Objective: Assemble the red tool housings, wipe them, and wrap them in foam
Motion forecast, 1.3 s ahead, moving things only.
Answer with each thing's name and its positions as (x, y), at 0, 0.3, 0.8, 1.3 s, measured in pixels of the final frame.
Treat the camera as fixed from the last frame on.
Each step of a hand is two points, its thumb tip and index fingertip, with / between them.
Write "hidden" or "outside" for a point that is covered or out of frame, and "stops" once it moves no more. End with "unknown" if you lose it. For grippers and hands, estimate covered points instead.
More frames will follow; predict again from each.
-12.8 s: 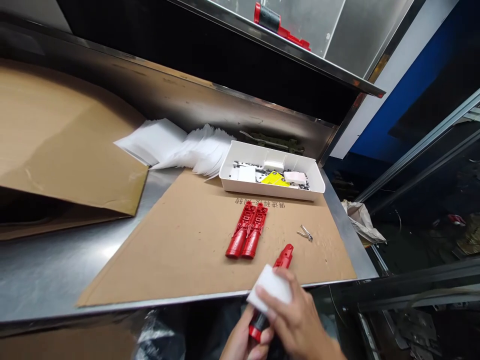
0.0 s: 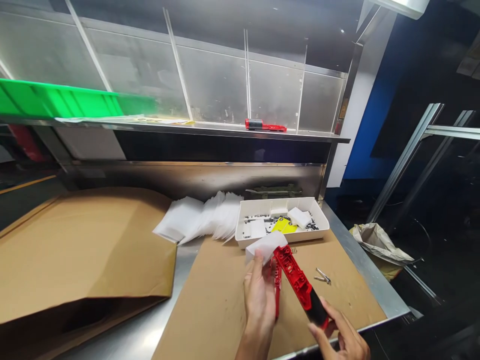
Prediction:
red tool housing with black grip: hidden (305, 291) (309, 303) (295, 338)
white foam pouch: (266, 247) (283, 248) (290, 272) (281, 318)
left hand: (261, 252)/(268, 248) (280, 256)/(281, 247) (300, 310)/(298, 284) (290, 335)/(293, 317)

